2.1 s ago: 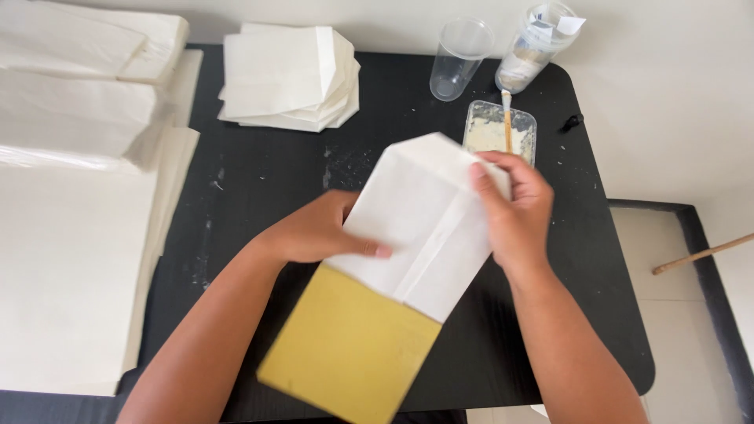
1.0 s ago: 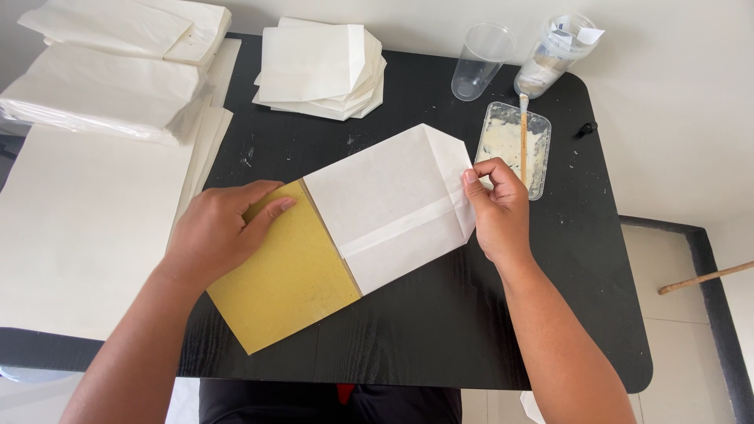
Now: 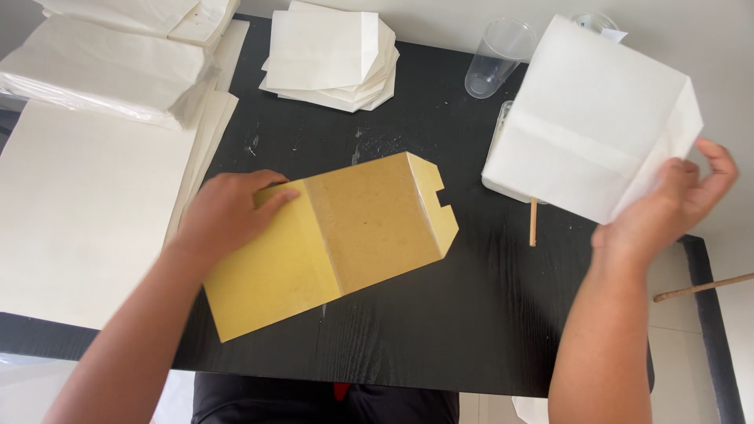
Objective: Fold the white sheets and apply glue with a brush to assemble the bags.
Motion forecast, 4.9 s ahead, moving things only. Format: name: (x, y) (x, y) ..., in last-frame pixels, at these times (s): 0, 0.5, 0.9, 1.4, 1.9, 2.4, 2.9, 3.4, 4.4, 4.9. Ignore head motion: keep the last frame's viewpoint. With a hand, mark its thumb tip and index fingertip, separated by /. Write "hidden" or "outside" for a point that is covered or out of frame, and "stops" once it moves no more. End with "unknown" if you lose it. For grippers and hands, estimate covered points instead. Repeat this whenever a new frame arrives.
white paper bag: (593, 120) (372, 152) (338, 72) (333, 42) (332, 37) (315, 38) stops
yellow cardboard template: (324, 241) (263, 240) stops
left hand: (291, 192)/(282, 183) (384, 215)/(412, 193) (304, 89)/(345, 71) (382, 79)/(372, 43) (389, 95)/(377, 57) (397, 182)/(419, 209) (214, 289)/(233, 260) (100, 338)/(87, 287) (42, 292)/(29, 269) (23, 296)/(7, 258)
right hand: (673, 170)/(695, 148) (440, 200)/(437, 177) (414, 214)/(411, 179) (396, 225)/(386, 206) (396, 229)/(384, 210) (400, 236)/(391, 207) (398, 225)/(391, 214) (317, 257)/(312, 251) (103, 266)/(87, 260) (81, 274)/(81, 249)

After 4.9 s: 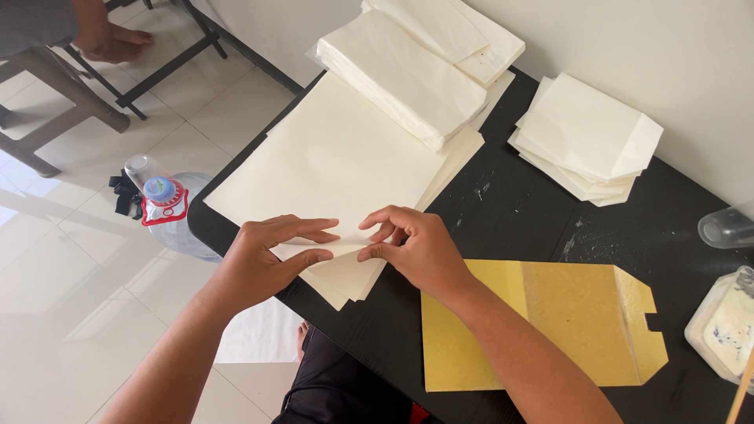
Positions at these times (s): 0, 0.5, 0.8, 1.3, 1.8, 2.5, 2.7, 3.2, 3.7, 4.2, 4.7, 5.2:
yellow cardboard template: (540, 324) (540, 324) (540, 324) (540, 324) (540, 324) (540, 324) (540, 324) (540, 324) (540, 324) (540, 324) (582, 387) (598, 401)
white paper sheet: (330, 171) (325, 175) (336, 176) (313, 181) (317, 194) (444, 213) (504, 243) (609, 285) (703, 283) outside outside (736, 288)
left hand: (331, 258)/(336, 223) (333, 247)/(332, 233) (330, 252)/(332, 249) (269, 277)/(281, 280) (209, 266)/(207, 285) (231, 178)/(217, 207) (347, 159)/(328, 168) (525, 161)/(518, 158) (606, 183)/(597, 181) (616, 303)/(642, 281) (649, 330)/(644, 333) (669, 255)/(663, 251)
right hand: (357, 253)/(361, 231) (411, 162)/(417, 140) (433, 148)/(436, 118) (433, 137)/(436, 108) (424, 192)/(417, 191) (658, 319)/(717, 277) (676, 327)/(698, 302) outside/(750, 355) outside outside outside outside

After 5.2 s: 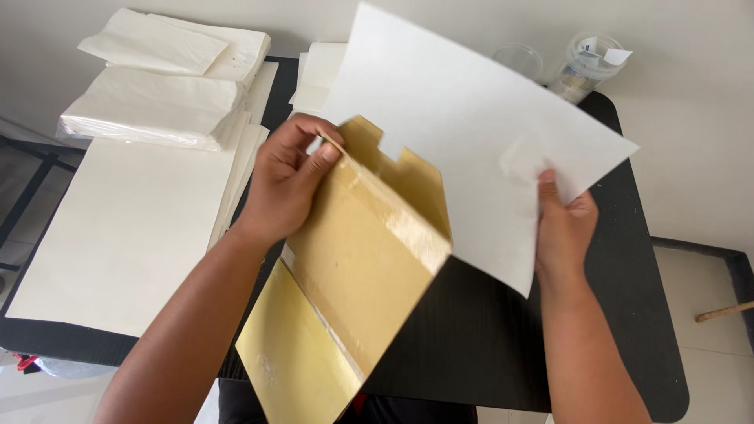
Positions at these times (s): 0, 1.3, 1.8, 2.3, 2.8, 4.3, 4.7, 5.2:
yellow cardboard template: (336, 294) (372, 262) (390, 262) (393, 257) (390, 262) (393, 279) stops
white paper sheet: (471, 147) (442, 215) (310, 188) (467, 262) stops
left hand: (334, 149)/(339, 149) (348, 164)/(352, 164) (356, 164)/(360, 166) (369, 158)/(371, 160) (363, 164)/(366, 167) (364, 179)/(366, 181) (364, 180)/(367, 180) (412, 227)/(413, 189)
right hand: (547, 168)/(547, 170) (450, 207)/(468, 173) (445, 219)/(448, 191) (456, 203)/(448, 185) (462, 199)/(453, 179) stops

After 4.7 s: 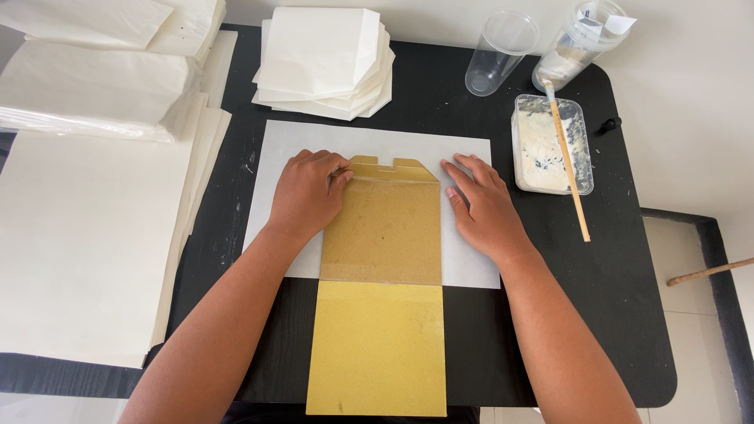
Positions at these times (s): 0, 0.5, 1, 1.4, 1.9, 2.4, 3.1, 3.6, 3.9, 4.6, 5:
white paper sheet: (457, 257) (457, 257) (451, 188) (455, 204) (460, 209) (452, 204) (410, 246) (403, 204) stops
left hand: (344, 172)/(346, 171) (399, 224)/(398, 180) (400, 230)/(395, 179) (400, 229)/(394, 178) (399, 230)/(394, 179) (395, 230)/(391, 180) (375, 209)/(387, 181) (390, 216)/(387, 179) (391, 215)/(387, 176) (393, 218)/(394, 184) (441, 220)/(444, 184)
right hand: (450, 190)/(441, 166) (450, 189)/(443, 166) (448, 194)/(463, 165) (467, 199)/(496, 165) (487, 199)/(501, 182) (469, 203)/(470, 213) (386, 201)/(398, 210) (434, 248)/(434, 212) (427, 278)/(430, 233) (429, 280)/(433, 241) (430, 279)/(433, 243)

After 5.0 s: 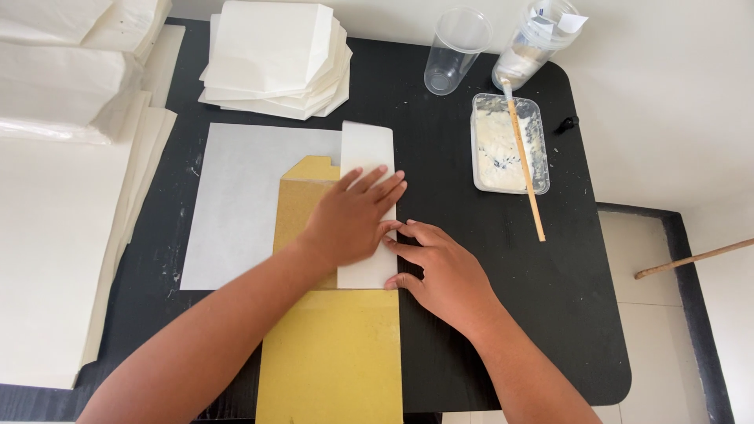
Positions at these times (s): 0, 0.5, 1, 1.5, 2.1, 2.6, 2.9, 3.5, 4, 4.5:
white paper sheet: (365, 206) (364, 222) (363, 210) (360, 212) (349, 204) (343, 204) (264, 211) (251, 211) (254, 210) (331, 217)
left hand: (398, 222)/(403, 186) (399, 195)/(396, 144) (352, 286)/(361, 235) (346, 287)/(356, 237) (343, 287)/(353, 234) (250, 191)/(238, 162) (245, 198)/(220, 151) (225, 196)/(197, 154) (207, 189)/(214, 205) (285, 177)/(277, 202)
right hand: (385, 284)/(390, 247) (384, 287)/(388, 250) (382, 288)/(387, 244) (384, 204)/(375, 172) (347, 204)/(354, 157) (337, 209)/(346, 170) stops

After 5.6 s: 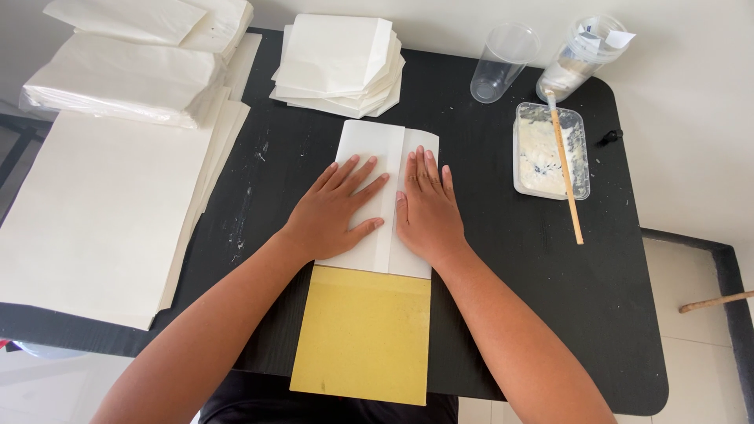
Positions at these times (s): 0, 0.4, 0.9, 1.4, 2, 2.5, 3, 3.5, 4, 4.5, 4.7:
white paper sheet: (383, 200) (384, 201) (386, 199) (406, 206) (417, 206) stops
left hand: (384, 221)/(389, 179) (394, 217)/(393, 171) (393, 216)/(392, 171) (416, 223)/(414, 180) (425, 210)/(418, 159) (414, 186)/(406, 143) (391, 237)/(386, 193) (438, 176)/(441, 145) (472, 179)/(479, 155) (421, 237)/(419, 195) (410, 302)/(392, 252)
right hand: (401, 194)/(409, 156) (414, 187)/(426, 153) (410, 187)/(432, 156) (427, 248)/(447, 213) (422, 242)/(428, 208) stops

